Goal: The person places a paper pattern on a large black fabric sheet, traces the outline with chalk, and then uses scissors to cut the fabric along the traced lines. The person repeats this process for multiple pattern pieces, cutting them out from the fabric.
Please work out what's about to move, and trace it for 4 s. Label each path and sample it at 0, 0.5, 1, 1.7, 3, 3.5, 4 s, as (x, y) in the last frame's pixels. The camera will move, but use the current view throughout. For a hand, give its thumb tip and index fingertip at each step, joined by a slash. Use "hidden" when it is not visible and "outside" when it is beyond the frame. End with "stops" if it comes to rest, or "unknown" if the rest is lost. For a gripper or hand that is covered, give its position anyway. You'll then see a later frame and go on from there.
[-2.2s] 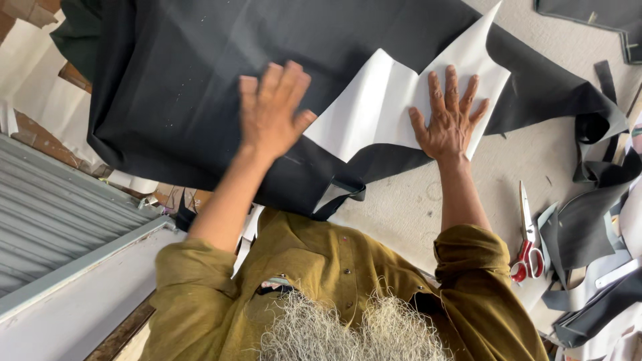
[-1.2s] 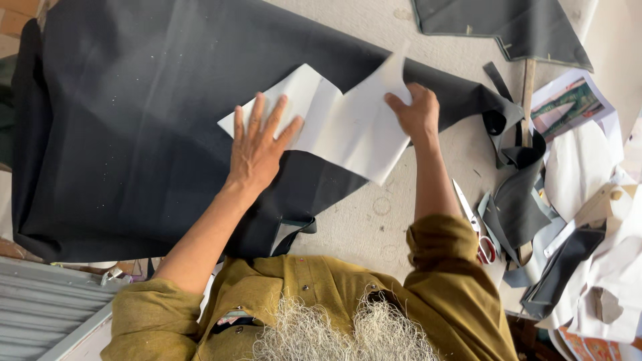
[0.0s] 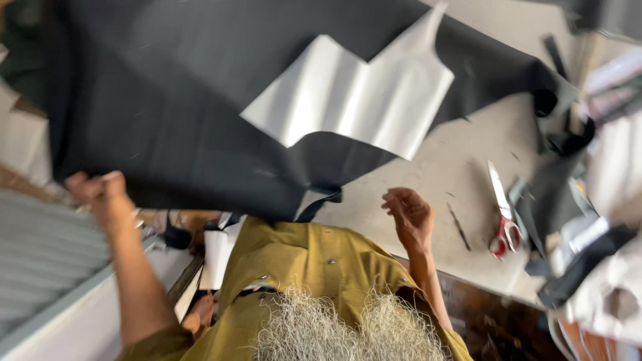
large black fabric sheet: (221, 100) (258, 98) (244, 107) (224, 92) (229, 78) (231, 96) (226, 105)
left hand: (117, 166)/(100, 174) (132, 181)/(151, 178) (122, 183)/(121, 166) (144, 171)/(156, 163) (208, 213)/(207, 196) (220, 213)/(214, 197) (204, 215)/(202, 202)
right hand: (391, 196)/(390, 191) (292, 230)/(286, 221) (195, 266)/(186, 204) (183, 200)/(148, 176) (433, 187)/(432, 179) (519, 57)/(556, 28) (516, 50)/(526, 56)

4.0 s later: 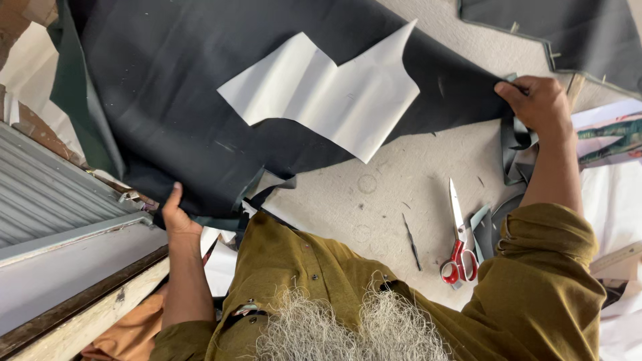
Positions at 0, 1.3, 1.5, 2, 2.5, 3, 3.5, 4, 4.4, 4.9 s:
white paper pattern: (326, 92) (339, 115) (340, 115) (340, 116) (328, 121) (294, 95) (403, 67) (361, 123) (346, 115) (346, 119)
large black fabric sheet: (231, 95) (254, 68) (230, 73) stops
left hand: (180, 183)/(185, 173) (265, 129)/(232, 99) (263, 132)/(232, 104) (262, 134)/(231, 105) (262, 133)/(223, 106) (247, 136)/(212, 100) (275, 102)/(284, 85) (302, 113)/(290, 71) (288, 108)/(289, 97) (288, 119)/(287, 108)
right hand: (500, 87)/(512, 96) (423, 101)/(445, 66) (434, 97)/(463, 64) (420, 86)/(439, 54) (288, 111)/(273, 62) (276, 51)/(282, 49) (407, 66)/(412, 59) (406, 136)/(411, 142) (394, 142)/(440, 122) (406, 134)/(420, 118)

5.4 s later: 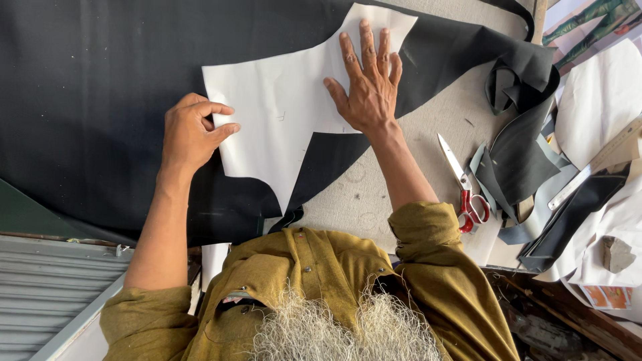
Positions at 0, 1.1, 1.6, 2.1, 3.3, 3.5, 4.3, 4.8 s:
white paper pattern: (299, 95) (288, 98) (283, 103) (284, 102) (298, 108) (299, 110) (287, 114) (280, 113)
left hand: (239, 127)/(230, 113) (236, 123)/(227, 107) (240, 119)/(236, 101) (315, 131)/(323, 93) (316, 116)/(334, 92) (318, 116)/(337, 91) (314, 118)/(330, 92) (313, 120)/(327, 96)
right hand: (326, 82)/(343, 37) (322, 73)/(352, 23) unknown

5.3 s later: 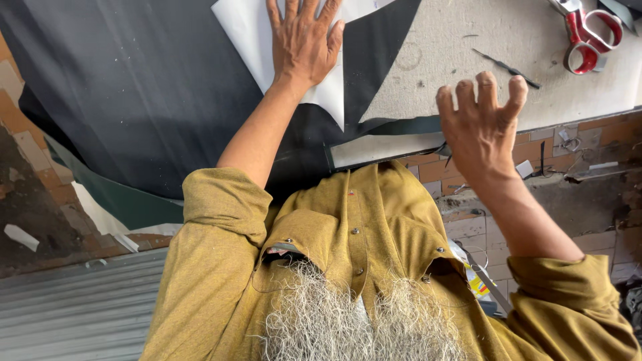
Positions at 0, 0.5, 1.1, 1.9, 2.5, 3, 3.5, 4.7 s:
white paper pattern: (296, 30) (299, 29) outside outside outside outside outside (330, 2)
red-handled scissors: (580, 22) (580, 22) (580, 22) (580, 22) (580, 22) (580, 22) (568, 7) (416, 86)
left hand: (339, 22)/outside (339, 24)/outside (336, 58)/outside (318, 45)/outside (323, 38)/outside (327, 49)/outside (318, 52)/outside (316, 53)/outside
right hand: (464, 107)/(458, 102) (535, 104)/(544, 85) (344, 122)/(331, 89) outside outside outside (604, 33)/outside (414, 108)/(414, 136)

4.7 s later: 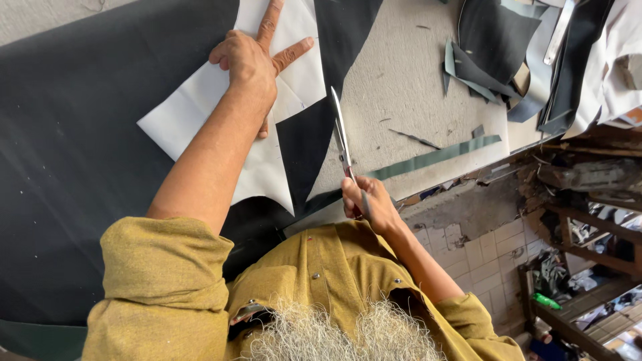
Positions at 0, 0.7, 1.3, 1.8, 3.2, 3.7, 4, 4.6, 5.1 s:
white paper pattern: (256, 95) (255, 96) (256, 95) (256, 94) (254, 93) (254, 93) (252, 91) (248, 94) (233, 91)
red-handled scissors: (345, 158) (347, 149) (341, 125) (338, 103) (331, 49) (331, 29) (397, 19) (400, 27) (394, 20)
left hand: (249, 142)/(301, 47) (261, 145)/(307, 34) (260, 139)/(301, 30) (260, 136)/(300, 27) (261, 140)/(301, 25) (260, 140)/(300, 23) (256, 142)/(300, 25) (250, 132)/(277, 42) (248, 140)/(260, 110)
right hand: (347, 179)/(352, 201) (339, 165)/(347, 185) (332, 139)/(339, 162) (327, 116)/(335, 141) (317, 57)/(327, 88) (316, 34)/(327, 69) (376, 64)/(391, 53) (391, 86)/(400, 71) (368, 65)/(375, 32)

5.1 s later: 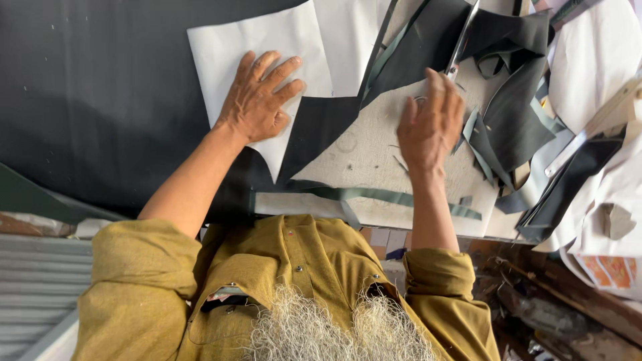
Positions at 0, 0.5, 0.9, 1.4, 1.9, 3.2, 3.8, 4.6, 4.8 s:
red-handled scissors: (456, 58) (456, 58) (456, 58) (456, 58) (456, 58) (456, 58) (456, 58) (447, 77) (465, 93)
left hand: (275, 108)/(299, 88) (271, 105)/(287, 79) (235, 104)/(178, 79) (229, 97)/(191, 84) (230, 94)/(207, 88) (231, 73)/(308, 61) (267, 99)/(321, 63) (269, 50)/(342, 58) (270, 55)/(340, 56)
right hand: (407, 99)/(426, 74) (353, 77)/outside (358, 87)/outside (359, 88)/(370, 1) (359, 86)/outside (354, 86)/outside (354, 89)/(370, 0) (428, 118)/(437, 119) (454, 128)/(455, 131)

